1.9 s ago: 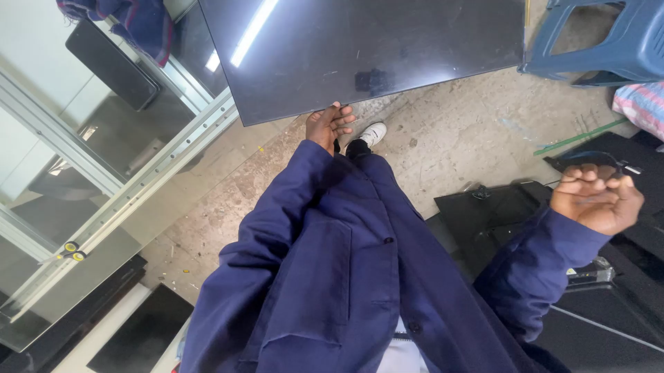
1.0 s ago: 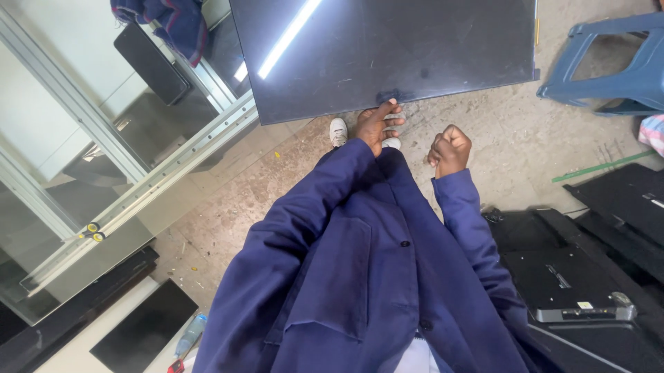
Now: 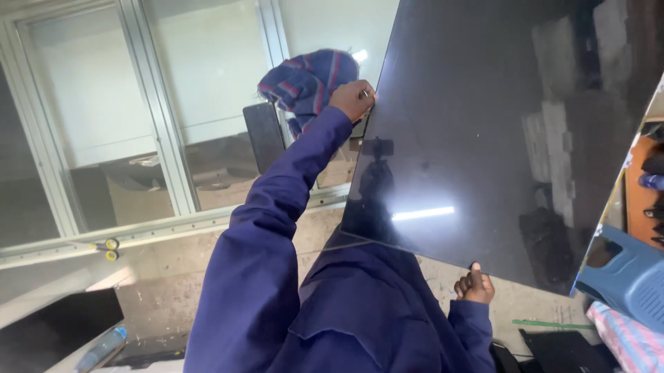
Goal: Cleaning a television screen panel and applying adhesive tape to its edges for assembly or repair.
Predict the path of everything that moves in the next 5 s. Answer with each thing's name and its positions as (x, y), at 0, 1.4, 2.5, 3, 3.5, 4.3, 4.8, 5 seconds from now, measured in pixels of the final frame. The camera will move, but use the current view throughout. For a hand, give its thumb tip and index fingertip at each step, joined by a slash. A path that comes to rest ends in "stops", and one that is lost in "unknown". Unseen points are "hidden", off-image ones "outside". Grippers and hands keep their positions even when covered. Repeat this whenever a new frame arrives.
bunch of thin blue tape backing strips: hidden hidden (347, 130) (347, 49) (397, 144) (495, 327) outside outside
left hand: (374, 96)/(370, 100) (350, 167)/(343, 171) (336, 117)/(337, 119) (307, 22)/(309, 27) unknown
right hand: (476, 265)/(478, 288) (476, 259)/(473, 282) (474, 261)/(474, 283) (476, 261)/(478, 283) (477, 259)/(477, 281) (483, 324)/(476, 300) outside outside

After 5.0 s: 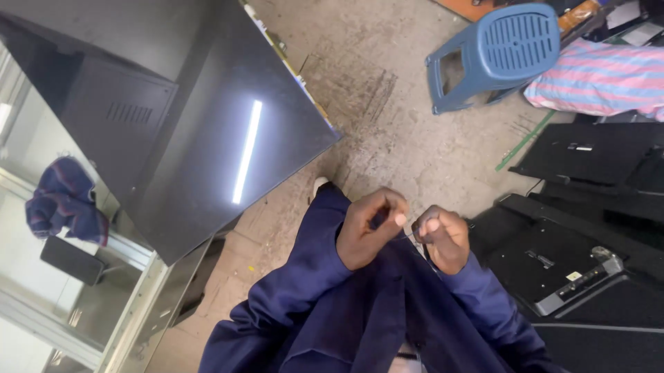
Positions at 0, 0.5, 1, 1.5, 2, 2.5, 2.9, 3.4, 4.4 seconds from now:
bunch of thin blue tape backing strips: (417, 230) (516, 57) outside outside outside outside outside outside outside
left hand: (402, 207)/(406, 208) (489, 68)/(488, 89) outside outside outside outside outside outside outside
right hand: (431, 212)/(419, 229) (565, 30)/(554, 42) outside outside outside outside outside outside outside

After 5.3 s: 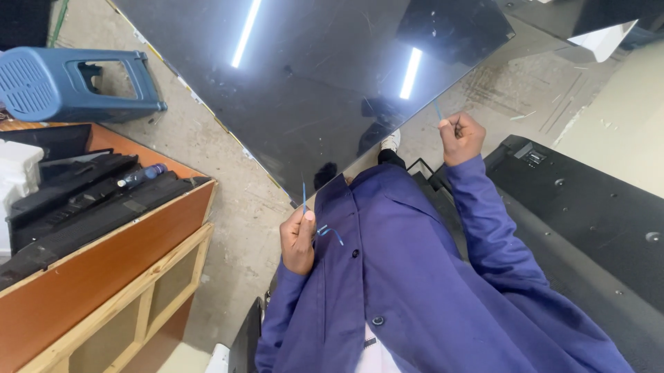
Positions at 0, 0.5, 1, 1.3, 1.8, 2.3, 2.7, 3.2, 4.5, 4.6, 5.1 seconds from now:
bunch of thin blue tape backing strips: (315, 225) (315, 227) (316, 231) (316, 231) (360, 236) (326, 231) (288, 225) (302, 200) (312, 182) stops
thin blue tape backing strip: (439, 112) (399, 162) (362, 201) (346, 222) (367, 279) (352, 214) hidden hidden hidden hidden hidden
left hand: (309, 211)/(311, 235) (309, 213)/(309, 235) (309, 216)/(310, 238) (308, 216)/(311, 240) (353, 249)/(365, 246) (319, 232)/(331, 253) (274, 220)/(284, 233) (282, 198)/(296, 217) (296, 184)/(309, 206) stops
right hand: (445, 120)/(444, 126) (396, 192)/(404, 201) (368, 263)/(386, 266) (368, 301)/(389, 302) (399, 333)/(414, 327) (371, 205)/(386, 219) (377, 95)/(377, 105) outside outside outside outside

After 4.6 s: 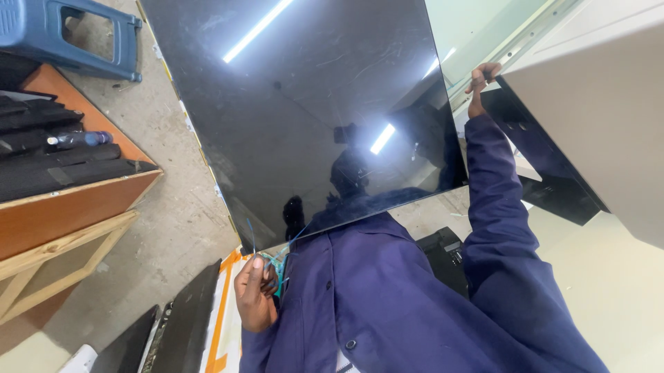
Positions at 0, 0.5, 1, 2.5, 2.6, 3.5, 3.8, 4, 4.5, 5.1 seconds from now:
bunch of thin blue tape backing strips: (273, 259) (274, 260) (274, 262) (282, 250) (281, 248) (285, 242) (282, 244) (280, 244) (274, 245) (179, 321)
thin blue tape backing strip: (459, 85) (469, 31) (474, 0) outside outside outside outside outside hidden hidden
left hand: (258, 258)/(262, 280) (257, 258)/(264, 280) (256, 258)/(264, 281) (267, 245)/(272, 267) (267, 245)/(271, 266) (269, 239)/(275, 260) (267, 241)/(273, 260) (267, 240)/(272, 259) (264, 242)/(266, 264) (184, 317)/(200, 318)
right hand: (478, 67)/(480, 73) (544, 31)/(540, 19) (568, 20)/(571, 2) outside outside outside outside outside outside (167, 323)/(181, 323)

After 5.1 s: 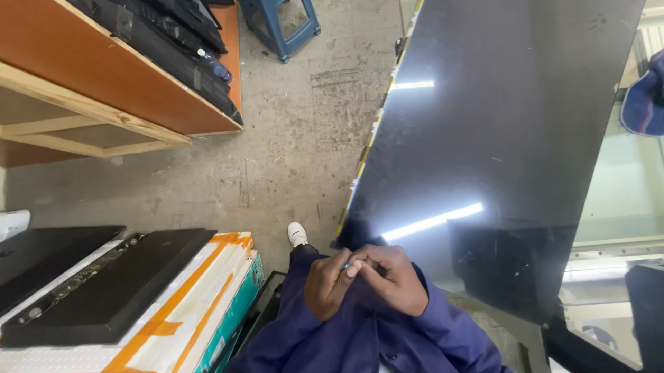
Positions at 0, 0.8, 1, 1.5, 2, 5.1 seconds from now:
bunch of thin blue tape backing strips: (347, 266) (184, 144) (203, 98) (273, 14) outside hidden
left hand: (356, 266)/(345, 276) (179, 132)/(188, 140) (199, 85)/(209, 91) (259, 4)/outside outside outside
right hand: (355, 261)/(350, 269) (179, 152)/(184, 138) (201, 105)/(198, 117) (281, 29)/(276, 26) outside outside

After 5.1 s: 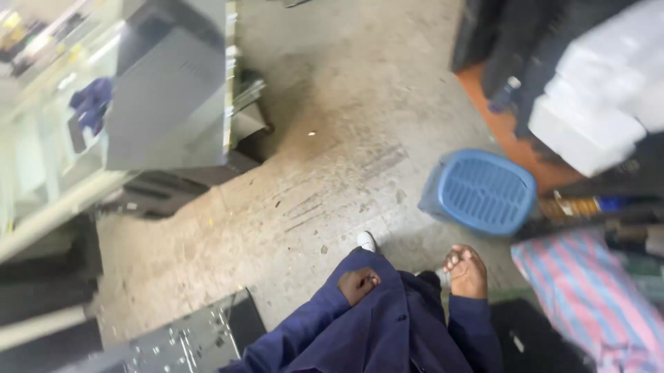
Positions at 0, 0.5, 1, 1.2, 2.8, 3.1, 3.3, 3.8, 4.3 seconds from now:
left hand: (374, 280)/(378, 282) (275, 255)/(278, 252) (249, 227)/(251, 225) (243, 227)/(244, 224) outside outside outside outside outside

